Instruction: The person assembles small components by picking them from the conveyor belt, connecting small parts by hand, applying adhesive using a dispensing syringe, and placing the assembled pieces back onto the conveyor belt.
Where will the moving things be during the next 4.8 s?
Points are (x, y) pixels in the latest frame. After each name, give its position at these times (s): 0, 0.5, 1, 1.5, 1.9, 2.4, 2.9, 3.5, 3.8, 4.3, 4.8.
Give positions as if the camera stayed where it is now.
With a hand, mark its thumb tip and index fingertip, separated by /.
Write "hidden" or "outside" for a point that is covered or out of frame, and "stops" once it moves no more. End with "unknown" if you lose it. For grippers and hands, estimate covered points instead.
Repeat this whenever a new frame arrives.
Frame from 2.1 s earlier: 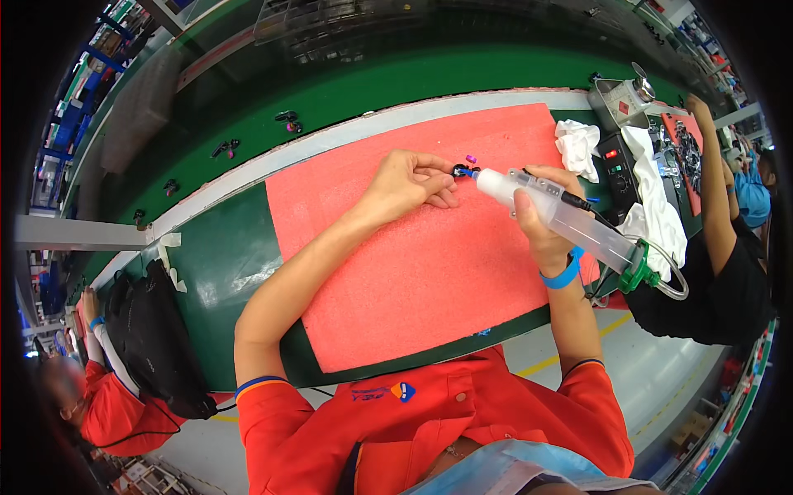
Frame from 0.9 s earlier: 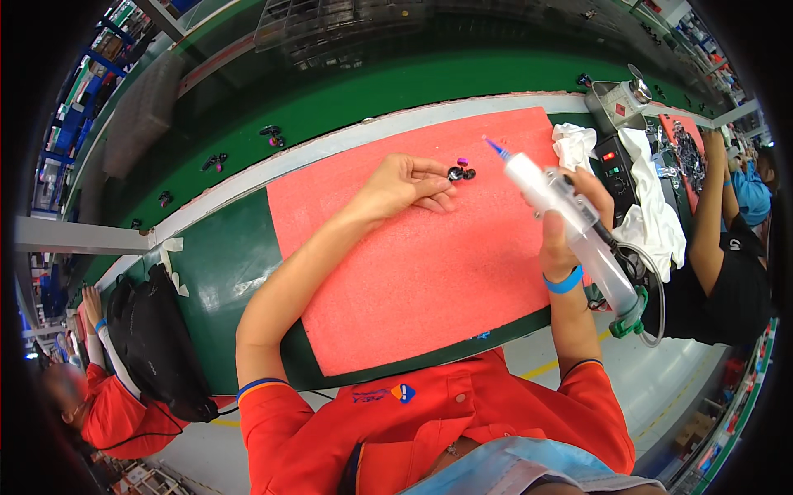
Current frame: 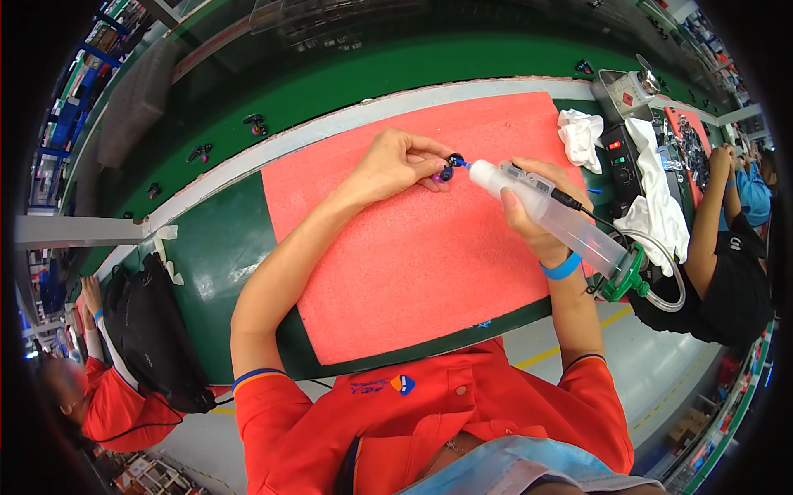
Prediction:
glue dispensing syringe: (554, 219) (554, 218) (570, 218) (565, 210) (579, 204) (569, 194) (576, 179) (580, 197) (578, 198) (575, 194) (574, 191)
black earbud assembly: (450, 166) (451, 168) (447, 155) (439, 65) (428, 59) (428, 59) (418, 63) (409, 59) (409, 59) (415, 55) (438, 52)
left hand: (440, 161)/(452, 157) (444, 163)/(453, 158) (436, 153)/(444, 147) (427, 56)/(425, 53) (390, 55)/(393, 52) (404, 53)/(415, 46) (406, 70)/(402, 63) (427, 115)/(418, 113) (402, 78)/(395, 77) (404, 58)/(400, 52) (422, 60)/(420, 51)
right hand: (505, 189)/(519, 159) (503, 190)/(516, 160) (524, 189)/(543, 154) (531, 183)/(557, 151) (547, 175)/(573, 146) (537, 166)/(558, 140) (556, 160)/(564, 138) (559, 182)/(573, 147) (555, 185)/(570, 149) (550, 182)/(564, 149) (550, 174)/(561, 144)

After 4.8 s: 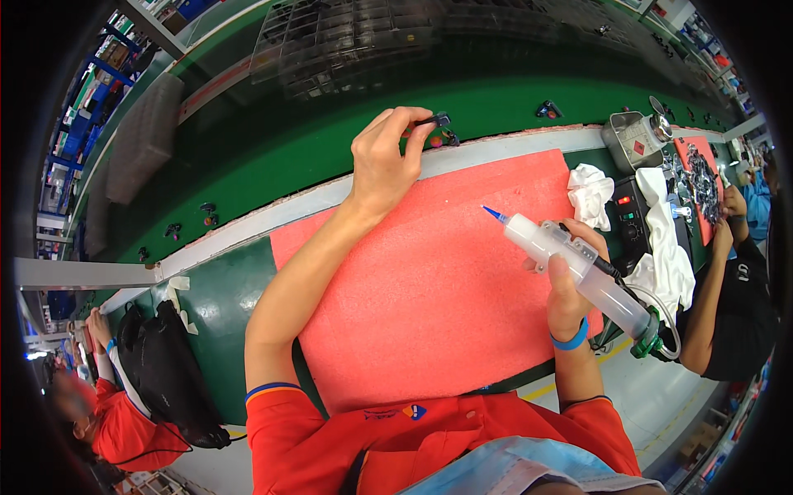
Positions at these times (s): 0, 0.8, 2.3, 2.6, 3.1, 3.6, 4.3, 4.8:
glue dispensing syringe: (577, 272) hidden (589, 265) (588, 261) (576, 263) (588, 261) (577, 254) (614, 262)
black earbud assembly: (442, 126) (426, 143) (427, 138) (393, 153) stops
left hand: (426, 125)/(424, 115) (418, 146)/(415, 147) (441, 117)/(436, 108) (415, 119)/(397, 96) (311, 100)/(321, 96) (319, 99)/(331, 96) (325, 107)/(330, 111) (490, 120)/(492, 115)

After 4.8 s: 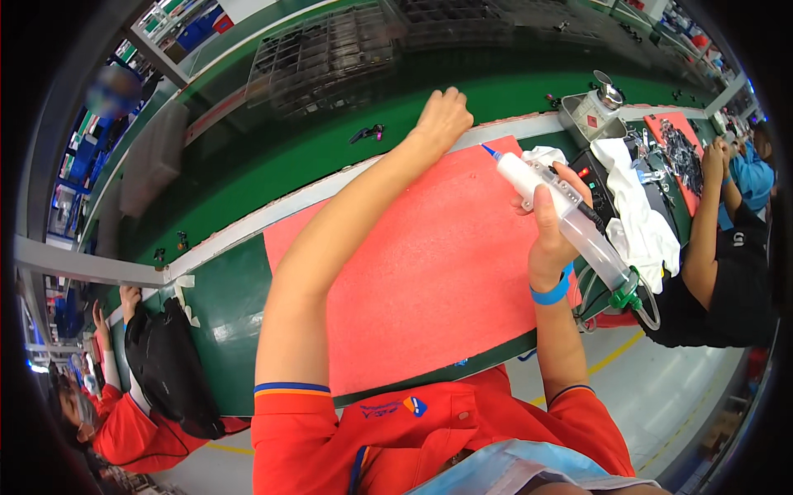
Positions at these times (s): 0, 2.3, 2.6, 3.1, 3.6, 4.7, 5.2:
glue dispensing syringe: (566, 217) (518, 246) (518, 240) (540, 246) (526, 254) (518, 248) (544, 246)
black earbud assembly: hidden hidden (432, 203) (425, 192) (428, 212) (433, 216) (405, 135)
right hand: (543, 189)/(557, 164) (469, 225)/(486, 198) (471, 223)/(486, 197) (527, 242)/(546, 192) (487, 234)/(505, 199) (470, 233)/(483, 201) (506, 235)/(540, 187)

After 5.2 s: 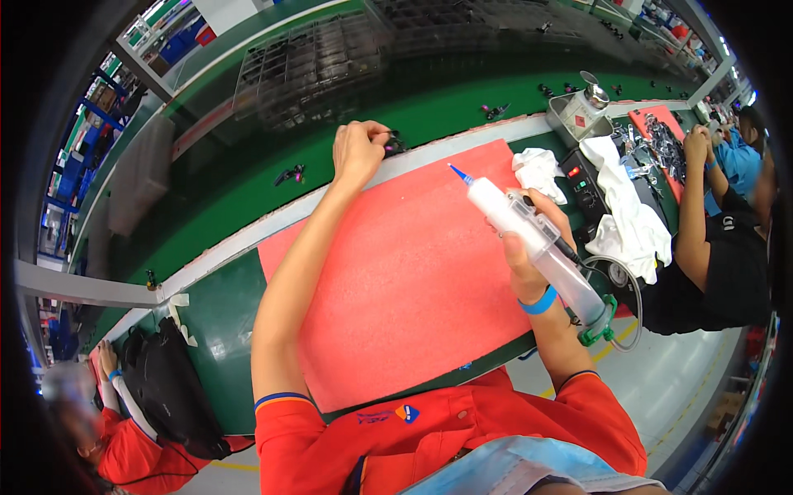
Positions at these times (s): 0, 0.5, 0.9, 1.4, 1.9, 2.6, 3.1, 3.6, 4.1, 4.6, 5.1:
glue dispensing syringe: (539, 247) (569, 234) (570, 228) (539, 230) (523, 242) (510, 253) (508, 252) (510, 250) (534, 242) (505, 264) (502, 264)
black earbud assembly: (393, 144) (357, 146) stops
black earbud assembly: (494, 111) (494, 111) (455, 146) (405, 193) (426, 218) (430, 219) (431, 220) (433, 221) (423, 225) stops
left hand: (382, 137)/(381, 135) (461, 113)/(459, 111) (487, 112)/(488, 107) (394, 197)/(395, 200) (408, 223)/(415, 221) (411, 222)/(419, 222) (414, 224)/(422, 224) (413, 224)/(421, 224) (406, 220)/(419, 218) stops
right hand: (502, 239)/(532, 190) (527, 234)/(571, 182) (541, 210)/(584, 174) (511, 211)/(528, 167) (490, 230)/(505, 190) (469, 240)/(483, 205) (463, 238)/(476, 208) (463, 238)/(474, 210) (522, 240)/(546, 183) (465, 253)/(477, 216) (461, 250)/(471, 217)

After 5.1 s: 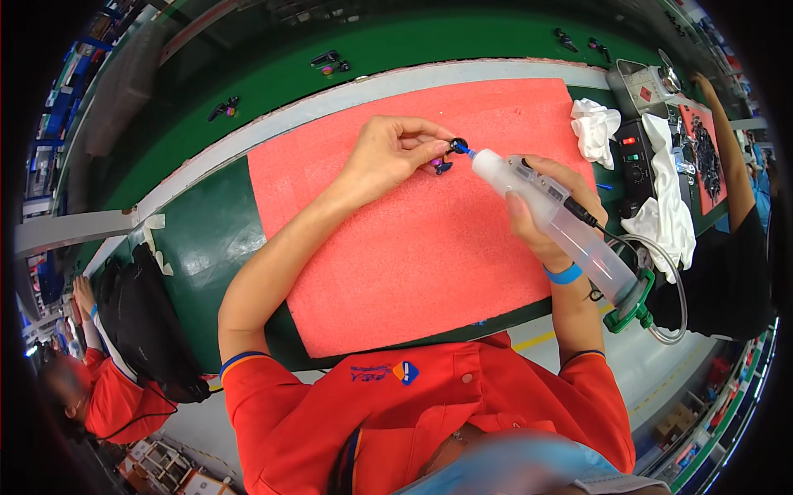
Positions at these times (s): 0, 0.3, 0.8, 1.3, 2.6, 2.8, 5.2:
glue dispensing syringe: (556, 223) (560, 220) (597, 209) (639, 225) (581, 206) (580, 207) (562, 216)
black earbud assembly: (452, 152) (453, 151) (432, 60) (396, 39) stops
black earbud assembly: (565, 40) (565, 40) (565, 40) (565, 40) (453, 155) (452, 153) hidden
left hand: (444, 145)/(450, 138) (445, 143)/(449, 137) (424, 47)/(427, 44) (529, 48)/(536, 38) (431, 151)/(425, 149) (434, 154)/(429, 151) unknown
right hand: (511, 193)/(532, 158) (511, 191)/(534, 156) (570, 185)/(605, 152) (625, 217)/(653, 165) (553, 188)/(576, 141) (548, 191)/(573, 140) (512, 184)/(533, 154)

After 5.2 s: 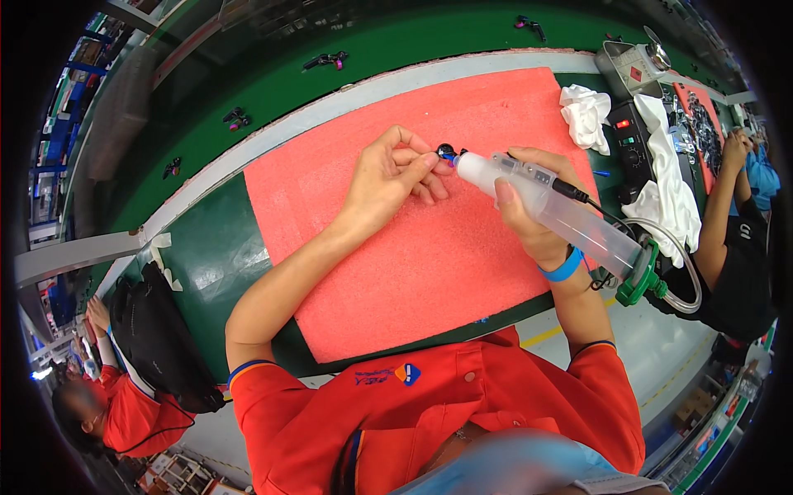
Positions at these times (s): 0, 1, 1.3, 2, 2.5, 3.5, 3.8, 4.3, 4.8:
glue dispensing syringe: (551, 210) (583, 207) (577, 215) (549, 219) (553, 219) (588, 186) (598, 184) (592, 207) (561, 209)
black earbud assembly: hidden (445, 163) (432, 159) (438, 159) (442, 160) (382, 70) (367, 50) stops
black earbud assembly: (529, 26) (529, 26) (529, 26) (529, 26) (529, 26) (529, 26) (505, 61) (458, 132) (450, 153)
right hand: (497, 183)/(516, 149) (553, 189)/(569, 136) (540, 201)/(562, 145) (496, 193)/(515, 152) (500, 194)/(518, 154) (552, 167)/(599, 122) (572, 151)/(611, 119) (556, 185)/(576, 133) (509, 182)/(531, 149)

